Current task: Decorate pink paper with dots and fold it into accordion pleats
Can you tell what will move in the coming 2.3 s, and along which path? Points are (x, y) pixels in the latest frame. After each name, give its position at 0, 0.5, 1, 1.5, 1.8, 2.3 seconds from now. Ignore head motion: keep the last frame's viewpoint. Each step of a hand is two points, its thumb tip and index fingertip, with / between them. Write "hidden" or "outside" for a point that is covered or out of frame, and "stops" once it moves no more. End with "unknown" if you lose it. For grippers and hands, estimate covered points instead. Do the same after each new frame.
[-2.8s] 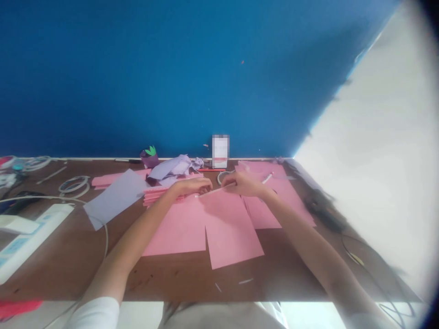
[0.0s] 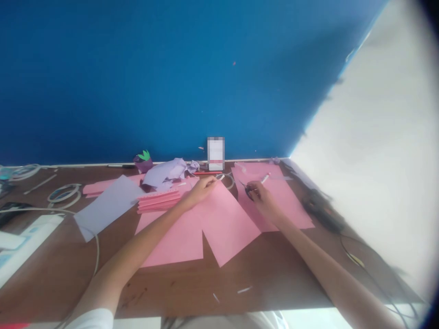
black-handled scissors: (249, 191) (241, 197) (241, 200) stops
right hand: (253, 193)/(248, 187) (242, 200)/(238, 193) (242, 206)/(236, 199) (241, 207)/(235, 201) stops

